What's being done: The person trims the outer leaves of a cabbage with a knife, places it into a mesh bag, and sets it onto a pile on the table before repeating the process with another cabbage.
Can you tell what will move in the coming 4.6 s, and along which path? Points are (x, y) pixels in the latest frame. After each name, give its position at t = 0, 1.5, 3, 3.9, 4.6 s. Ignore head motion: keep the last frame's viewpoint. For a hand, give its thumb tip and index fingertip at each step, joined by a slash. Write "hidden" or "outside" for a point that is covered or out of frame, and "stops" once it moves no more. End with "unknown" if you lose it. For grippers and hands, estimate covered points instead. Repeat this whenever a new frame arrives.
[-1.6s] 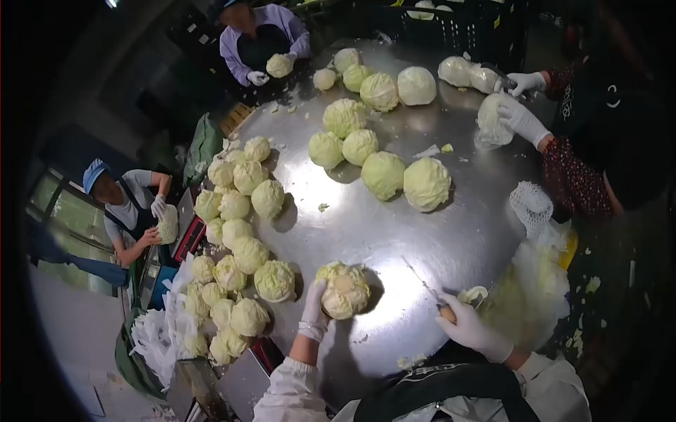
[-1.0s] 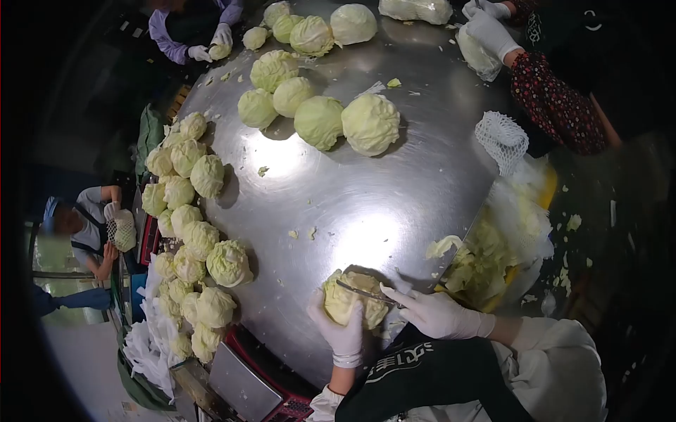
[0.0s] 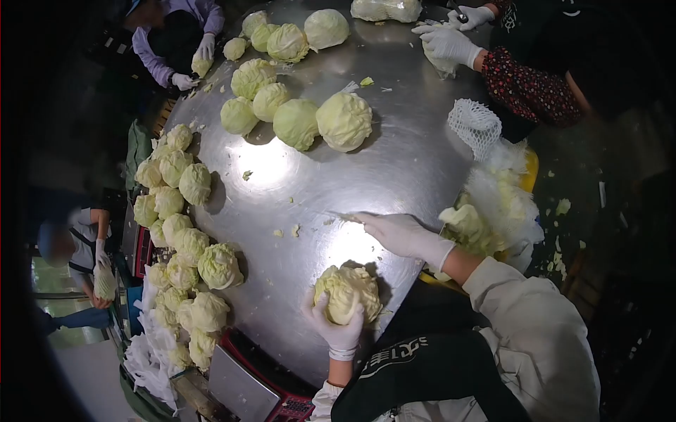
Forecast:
curved knife with wooden handle: (351, 218) (324, 249) hidden (314, 267) (313, 309)
pale yellow-green cabbage: (348, 294) (331, 312) (321, 323) (320, 320) (319, 335)
left hand: (351, 302)/(319, 291) (338, 321)/(299, 312) (328, 335)/(290, 316) (328, 332)/(291, 312) (336, 345)/(295, 325)
right hand: (371, 237)/(357, 225) (346, 265)/(344, 254) (342, 227)/(345, 201) (325, 296)/(324, 286) (336, 308)/(327, 300)

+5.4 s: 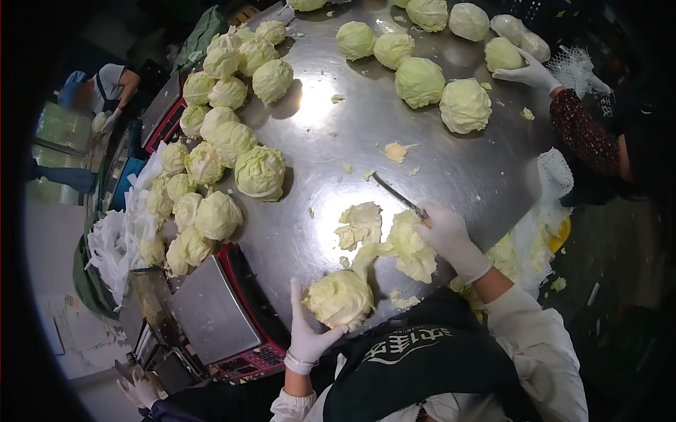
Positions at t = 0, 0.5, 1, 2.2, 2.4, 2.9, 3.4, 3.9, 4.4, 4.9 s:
curved knife with wooden handle: (401, 198) (390, 246) (368, 257) (446, 186) (443, 236) (359, 252) (403, 211) (412, 215) (396, 189) (436, 170)
pale yellow-green cabbage: (340, 299) (318, 299) (366, 283) (359, 292) (358, 300) (369, 297) (354, 302) (207, 199) (172, 167) (189, 182)
trimmed cabbage leaves: (410, 245) (419, 229) (498, 203) (498, 203) (498, 203) (498, 203) (498, 203) (498, 203) (498, 203) (493, 218)
left hand: (352, 329)/(301, 279) (328, 320)/(294, 283) (370, 297)/(342, 265) (343, 284)/(378, 276) (342, 279)/(379, 273) (369, 281)/(386, 271) (343, 281)/(372, 281) (173, 206)/(208, 185) (196, 158)/(163, 146) (456, 240)/(441, 197)
right hand: (413, 224)/(420, 210) (386, 254)/(384, 243) (392, 281)/(385, 256) (433, 225)/(437, 205) (421, 261)/(425, 208) (388, 279)/(386, 260) (422, 246)/(415, 217) (421, 253)/(423, 242) (421, 218)/(420, 199) (455, 194)/(456, 185)

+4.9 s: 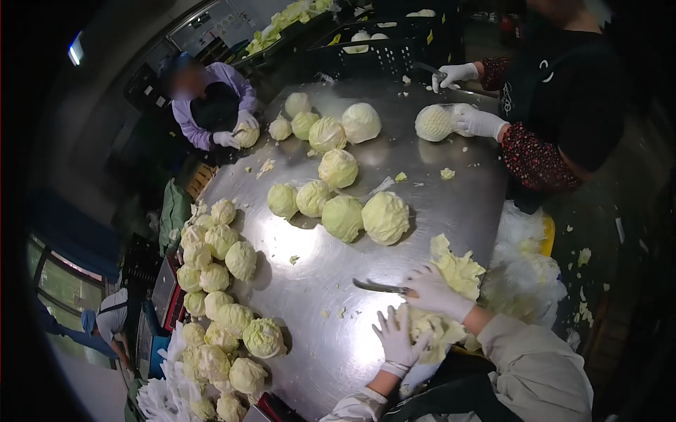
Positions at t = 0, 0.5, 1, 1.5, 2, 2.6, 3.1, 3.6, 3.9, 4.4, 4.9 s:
curved knife with wooden handle: (382, 288) (495, 263) (400, 356) (390, 371) (375, 362) (398, 323) (391, 350) (387, 348) (395, 345) (367, 362) (390, 354)
pale yellow-green cabbage: (212, 362) (212, 362) (212, 362) (212, 362) (212, 362) (212, 362) (311, 372) (262, 378) (253, 378) stops
pale wrinkled cabbage: (386, 217) (391, 214) (378, 371) (386, 377) (385, 374) (396, 377) (391, 383) (395, 380) (393, 381) (378, 389) (370, 383)
trimmed cabbage leaves: (449, 295) (509, 314) hidden hidden hidden hidden hidden hidden hidden hidden hidden
left hand: (426, 330)/(397, 306) (410, 233)/(390, 191) (374, 377)/(360, 369) (391, 381)/(360, 372) (387, 379)/(357, 373) (411, 387)/(378, 383) (333, 377)/(290, 374) (251, 385)/(255, 377) (263, 378)/(257, 372) (389, 407)/(351, 385) (365, 400)/(350, 386)
right hand: (407, 298)/(405, 289) (500, 288)/(501, 274) (430, 369)/(413, 348) (424, 381)/(404, 365) (408, 366)/(388, 351) (421, 340)/(410, 321) (398, 374)/(393, 350) (398, 374)/(391, 355) (399, 371)/(397, 359) (381, 389)/(379, 360) (404, 374)/(403, 360)

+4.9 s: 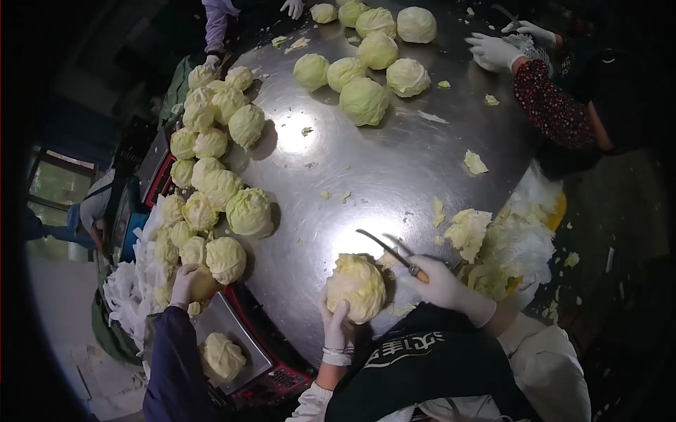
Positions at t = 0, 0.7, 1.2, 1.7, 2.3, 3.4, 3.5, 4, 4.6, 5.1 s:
curved knife with wooden handle: (393, 254) (390, 258) (379, 211) (445, 205) (374, 268) (367, 260) (416, 253) (377, 268) (368, 290) (446, 200)
pale wrinkled cabbage: (356, 288) (373, 267) (378, 266) (368, 280) (385, 275) (344, 297) (331, 297) (379, 287) (387, 287) (368, 291)
left hand: (351, 305)/(336, 285) (389, 284)/(351, 258) (390, 280)/(354, 259) (375, 300)/(340, 274) (403, 295)/(388, 265) (352, 311)/(322, 278) (318, 305)/(309, 279) (372, 290)/(358, 271) (406, 304)/(371, 266) (339, 288)/(354, 278)
right hand: (404, 283)/(404, 267) (406, 281)/(406, 253) (402, 236)/(399, 212) (431, 210)/(437, 187) (409, 274)/(408, 258) (384, 275)/(385, 265) (409, 257)/(412, 250) (397, 292)/(391, 264) (401, 292)/(397, 270) (451, 224)/(456, 202)

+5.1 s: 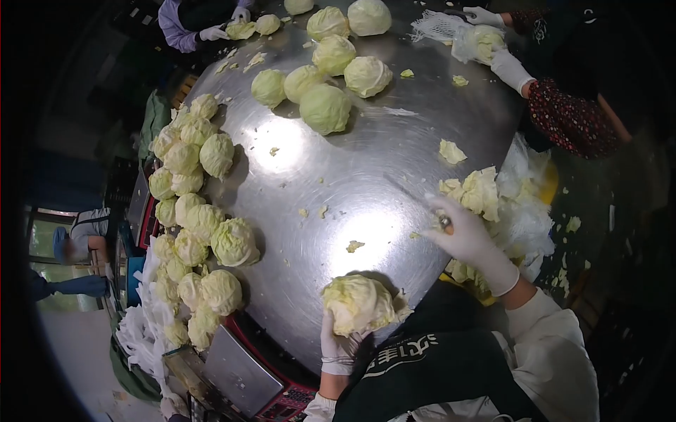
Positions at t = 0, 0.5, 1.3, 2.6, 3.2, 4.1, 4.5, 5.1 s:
curved knife with wooden handle: (420, 203) (359, 290) (424, 194) (363, 288) (367, 249) (347, 287) (402, 274) (394, 260)
pale wrinkled cabbage: (358, 305) (360, 296) (345, 325) (371, 312) (350, 332) (356, 333) (342, 334) (354, 333)
left hand: (327, 308)/(344, 293) (375, 302)/(329, 285) (343, 348)/(320, 314) (399, 321)/(365, 295) (365, 342)/(335, 316) (354, 343)/(349, 298) (335, 349)/(336, 294) (367, 334)/(359, 300)
right hand: (430, 227)/(433, 202) (387, 298)/(379, 268) (427, 215)/(433, 195) (388, 307)/(382, 275) (381, 280)/(381, 239) (372, 321)/(368, 303) (396, 286)/(388, 272) (406, 293)/(404, 283)

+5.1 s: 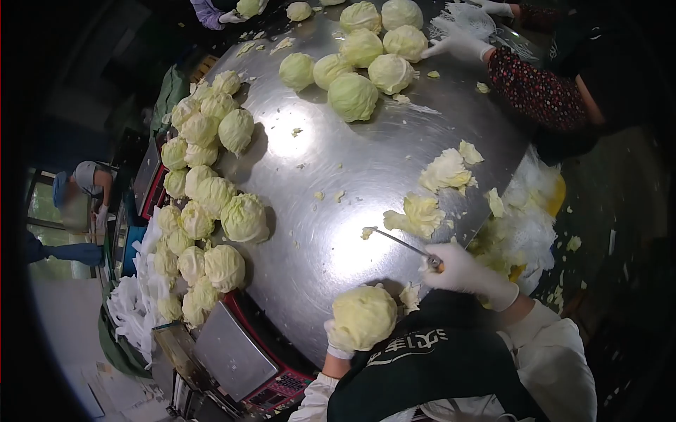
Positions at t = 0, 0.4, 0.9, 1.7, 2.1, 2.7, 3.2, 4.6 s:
curved knife with wooden handle: (410, 247) (354, 282) (397, 280) (387, 234) (399, 273) (391, 294) (468, 265) (420, 261)
pale wrinkled cabbage: (363, 318) (368, 312) (362, 292) (318, 279) (182, 238) (180, 228) (187, 222) (187, 222)
round green cabbage: (353, 97) (353, 97) (353, 97) (353, 97) (353, 97) (353, 97) (353, 97) (361, 288)
left hand: (373, 321)/(367, 287) (353, 301)/(363, 288) (351, 290)/(357, 275) (293, 277)/(308, 257) (189, 233)/(167, 238) (213, 228)/(177, 218) (410, 246)/(380, 195) (329, 279)/(360, 271)
right hand: (419, 280)/(418, 271) (379, 321)/(374, 286) (386, 304)/(380, 267) (385, 279)/(379, 254) (401, 312)/(403, 307) (397, 315)/(394, 299) (456, 279)/(452, 265) (427, 299)/(426, 265)

